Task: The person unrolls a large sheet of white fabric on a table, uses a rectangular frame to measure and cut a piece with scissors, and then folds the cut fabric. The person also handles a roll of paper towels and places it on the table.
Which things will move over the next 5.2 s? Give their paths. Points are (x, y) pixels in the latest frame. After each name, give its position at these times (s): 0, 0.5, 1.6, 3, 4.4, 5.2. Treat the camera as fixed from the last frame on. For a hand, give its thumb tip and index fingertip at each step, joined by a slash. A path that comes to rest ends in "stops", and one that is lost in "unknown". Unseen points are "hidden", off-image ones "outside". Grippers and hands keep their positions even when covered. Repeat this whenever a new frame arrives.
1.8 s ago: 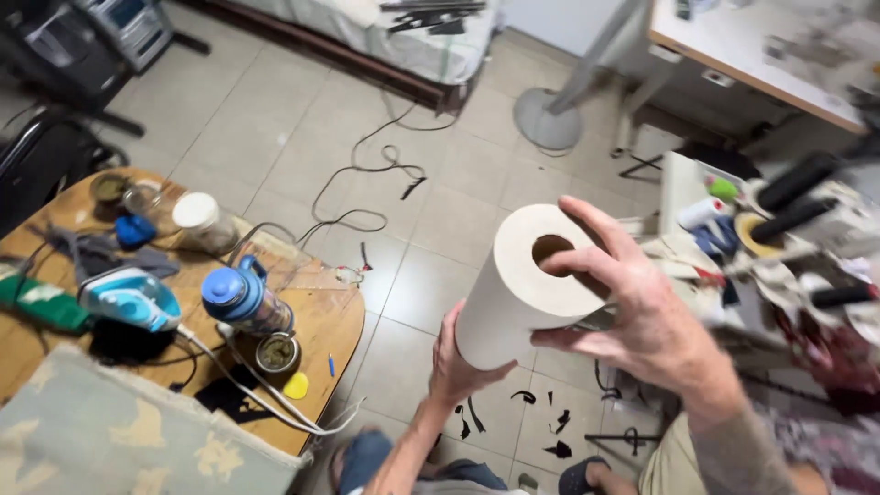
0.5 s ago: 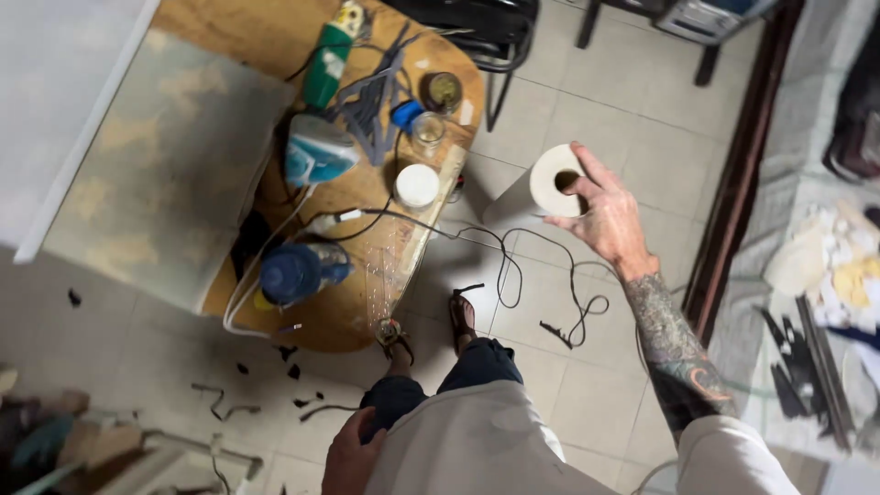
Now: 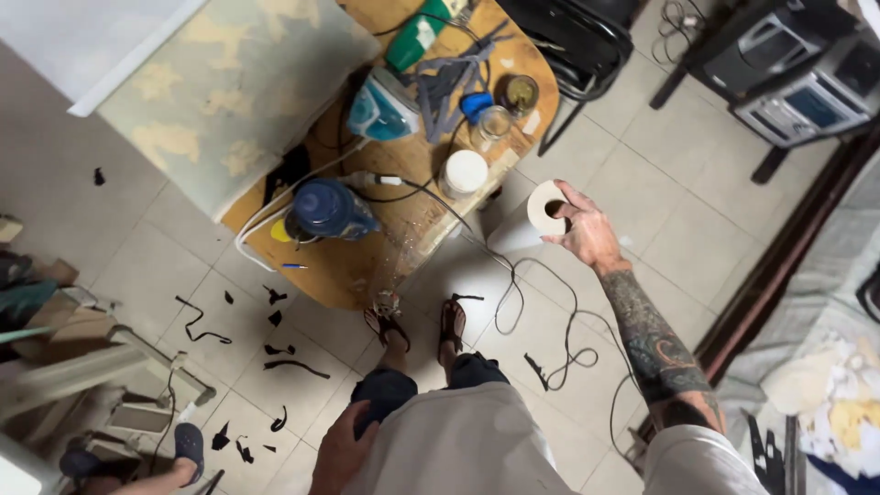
white paper roll: (529, 220) (501, 210) (505, 213) (494, 223) hidden (326, 80)
large white fabric sheet: (80, 36) (80, 36) (80, 36) (80, 36) (80, 36) outside
left hand: (375, 425)/(368, 403) (380, 438)/(371, 419) (379, 433)/(371, 414) (370, 436)/(363, 418) (6, 187)/(20, 181) outside
right hand: (546, 241)/(556, 219) (510, 223)/(514, 198) (503, 224)/(525, 209) (513, 254)/(505, 214) (56, 169)/(102, 184) outside

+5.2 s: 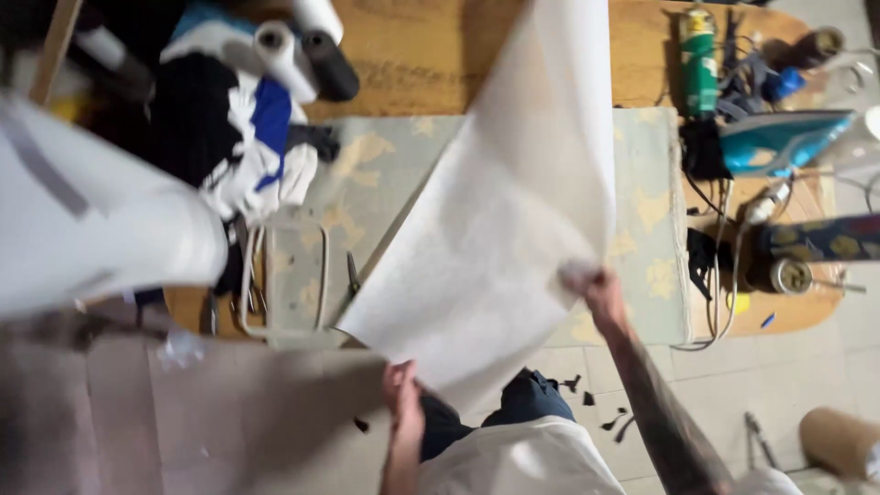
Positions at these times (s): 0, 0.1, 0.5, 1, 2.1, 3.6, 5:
large white fabric sheet: (495, 227) (483, 253) (491, 236) (606, 230) (482, 212) (484, 218) (482, 193)
left hand: (413, 363)/(406, 371) (366, 362)/(357, 355) (289, 305)/(277, 312) (335, 241)/(326, 227) (405, 247)/(386, 234) (385, 290)/(376, 265) (387, 271)/(383, 260)
right hand: (569, 279)/(562, 268) (560, 308)/(564, 295) (665, 246)/(705, 240) (795, 285)/(808, 282) (430, 299)/(412, 289) (563, 286)/(584, 281) (430, 186)/(435, 155)

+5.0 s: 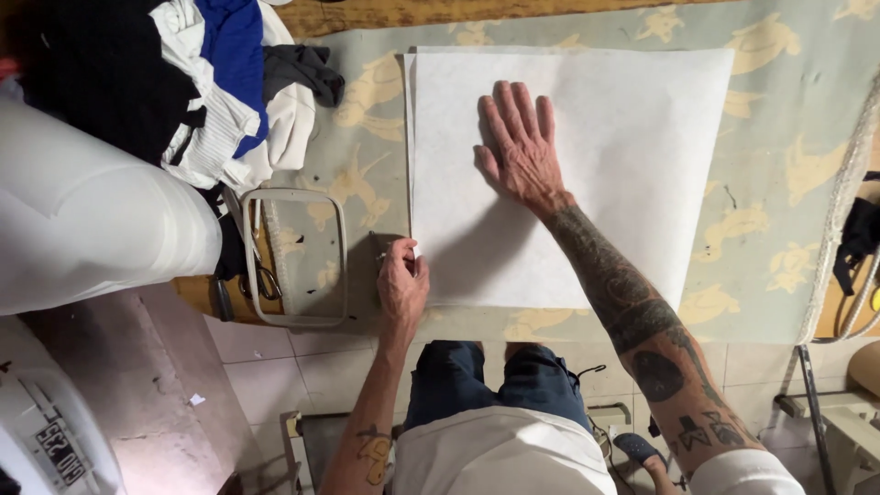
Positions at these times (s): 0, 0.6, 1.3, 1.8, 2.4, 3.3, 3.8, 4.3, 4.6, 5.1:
left hand: (420, 259)/(414, 246) (419, 262)/(412, 241) (455, 150)/(449, 112) (438, 139)/(429, 102) (442, 146)/(434, 107) (465, 145)/(436, 106) (484, 151)/(440, 103) stops
right hand: (478, 148)/(488, 99) (477, 147)/(486, 96) (475, 149)/(487, 93) (476, 146)/(486, 93) (479, 142)/(488, 93) (478, 143)/(490, 90) (631, 128)/(666, 75) (782, 73)/(770, 89) (775, 103)/(772, 99) (737, 93)/(717, 109)

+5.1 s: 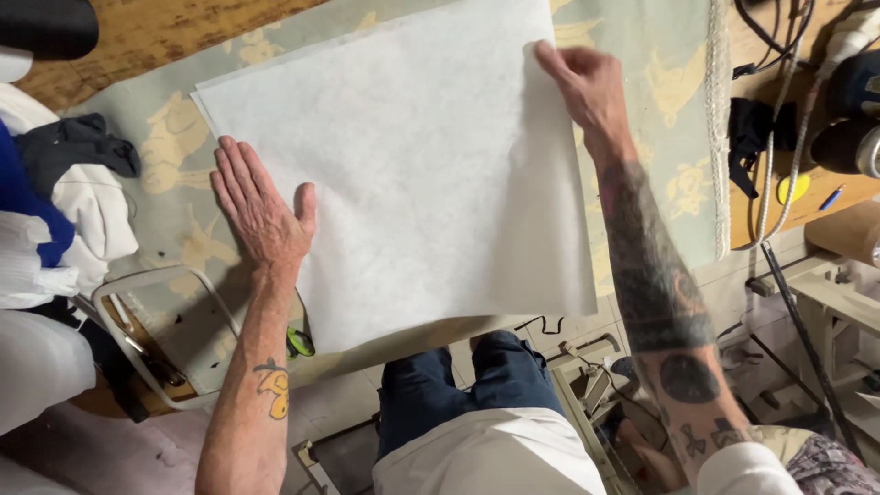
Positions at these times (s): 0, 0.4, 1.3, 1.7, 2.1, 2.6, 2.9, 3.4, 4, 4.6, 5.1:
large white fabric sheet: (410, 172) (408, 168) (425, 175) (435, 172) (438, 184) (420, 187) (434, 174) (418, 171) (415, 164) stops
left hand: (311, 184)/(242, 146) (317, 191)/(248, 148) (326, 193)/(260, 154) (333, 188)/(269, 149) (332, 189)/(270, 152) (318, 196)/(253, 160) (309, 192)/(253, 158) (305, 190)/(253, 155) (310, 193)/(256, 152) (557, 39)/outside (562, 75)/outside
right hand: (550, 45)/(547, 62) (618, 300)/(595, 316) (563, 279)/(554, 255) (696, 318)/(685, 289) (676, 412)/(682, 366) (592, 129)/(577, 146) (567, 99)/(568, 88) (568, 62)/(575, 76) (476, 89)/(518, 12) (478, 81)/(524, 4) (558, 242)/(570, 175)

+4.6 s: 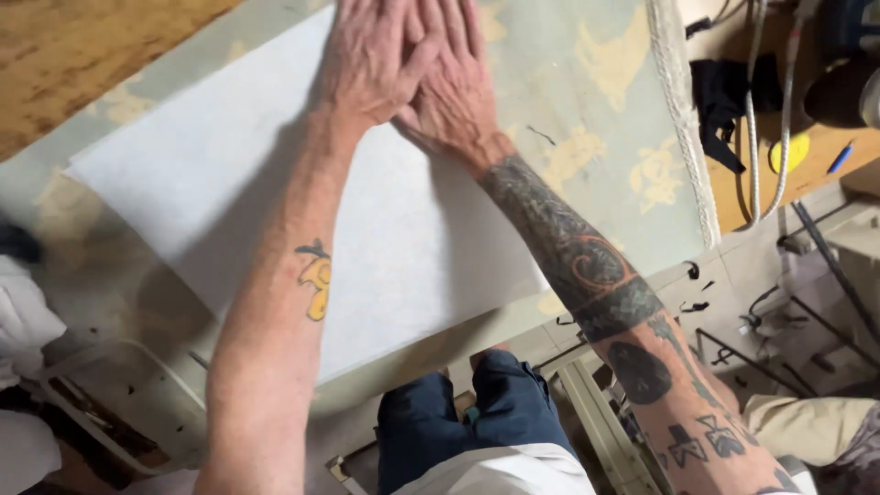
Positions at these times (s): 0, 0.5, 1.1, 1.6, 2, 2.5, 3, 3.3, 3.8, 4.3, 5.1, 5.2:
large white fabric sheet: (323, 186) (323, 186) (323, 186) (323, 186) (323, 186) (323, 186) (323, 186) (323, 186) (323, 186) (342, 191) (336, 198) (338, 208)
green and black scissors: hidden hidden hidden (231, 404) (228, 418) (452, 418) (583, 360) (585, 334) (568, 323) (570, 323) (564, 316) (559, 324)
left hand: (439, 35)/outside (468, 71)/outside (476, 61)/outside (257, 381)/(231, 385) (250, 401)/(238, 393) (460, 388)/(452, 374) (531, 303)/(535, 284) (536, 284)/(541, 273) (539, 283)/(544, 277) (533, 285)/(542, 274) (548, 277)/(550, 276) (549, 295)/(550, 293)
right hand: (369, 97)/outside (500, 262)/(504, 182) (531, 317)/(541, 249) (521, 331)/(510, 323) (389, 449)/(384, 440) (461, 440)/(461, 415) (563, 382)/(565, 371) (591, 351)/(568, 350) (572, 337)/(552, 335) (574, 334)/(551, 336) (575, 332)/(543, 335) (576, 342)/(544, 346)

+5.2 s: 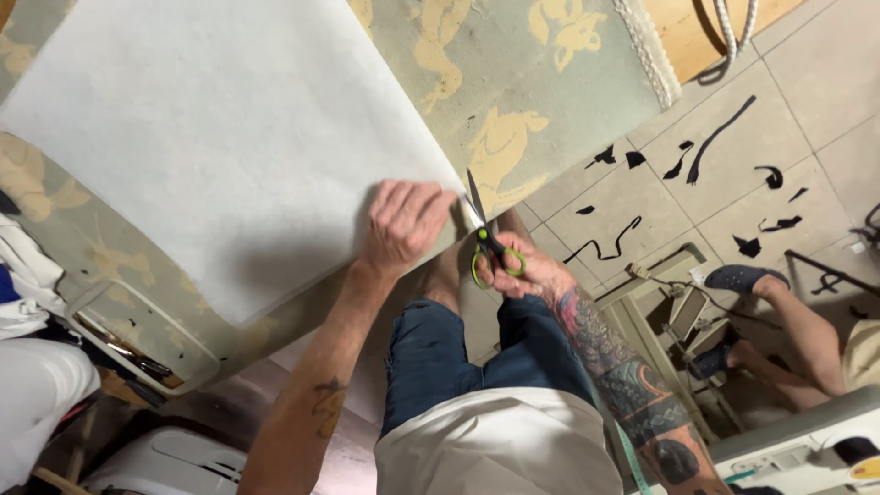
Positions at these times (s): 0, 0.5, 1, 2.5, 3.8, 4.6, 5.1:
large white fabric sheet: (231, 138) (267, 157) (261, 158) (287, 178) (308, 210) (327, 254) (324, 264)
green and black scissors: (485, 237) (485, 276) (482, 271) (470, 241) (466, 218) (473, 191) (472, 140)
left hand: (446, 199)/(451, 198) (467, 244)/(474, 236) (466, 253)/(472, 245) (460, 321)/(467, 314) (464, 368)/(468, 367) (466, 410)/(471, 408) (466, 424)/(468, 422)
right hand: (513, 257)/(485, 265) (510, 298)/(480, 297) (511, 298)/(478, 297) (489, 265)/(470, 270) (479, 248)/(465, 262) (487, 219)/(464, 230) (488, 165)/(465, 176)

